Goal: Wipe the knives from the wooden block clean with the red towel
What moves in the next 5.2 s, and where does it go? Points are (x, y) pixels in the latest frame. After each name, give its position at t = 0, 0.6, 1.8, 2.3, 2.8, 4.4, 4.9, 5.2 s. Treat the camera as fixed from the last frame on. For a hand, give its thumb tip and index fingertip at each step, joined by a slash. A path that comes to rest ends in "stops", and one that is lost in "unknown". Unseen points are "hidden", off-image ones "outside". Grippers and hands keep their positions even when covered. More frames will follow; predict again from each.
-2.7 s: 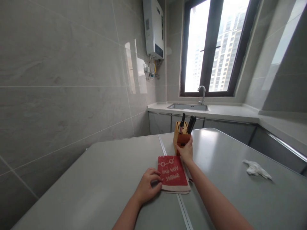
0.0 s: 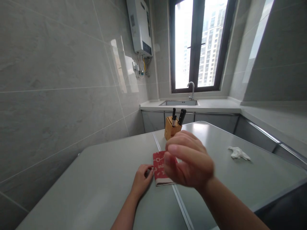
red towel with white lettering: (161, 168) (161, 168) (167, 165) (159, 163) (93, 165) (79, 193) stops
left hand: (153, 169)/(153, 166) (153, 170)/(155, 169) (146, 163)/(159, 164) (136, 159)/(150, 155) (55, 177)/(78, 162) (178, 142)/(163, 127) (185, 127)/(167, 123) (183, 126)/(172, 123)
right hand: (169, 155)/(166, 153) (162, 160)/(161, 158) (163, 160)/(160, 156) (168, 154)/(165, 153) (168, 155)/(166, 155) (166, 159)/(163, 159) unknown

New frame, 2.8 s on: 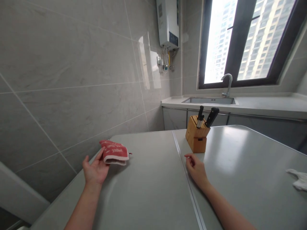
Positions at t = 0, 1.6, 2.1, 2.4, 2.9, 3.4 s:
red towel with white lettering: (115, 153) (104, 174) stops
wooden knife block with knives: (197, 135) (197, 135) (202, 131) (202, 132) (186, 133) (137, 133)
left hand: (89, 156)/(105, 147) (204, 147)/(185, 126) (215, 129)/(190, 122) (212, 128)/(197, 122) (189, 123)/(180, 122) (140, 126)/(132, 126)

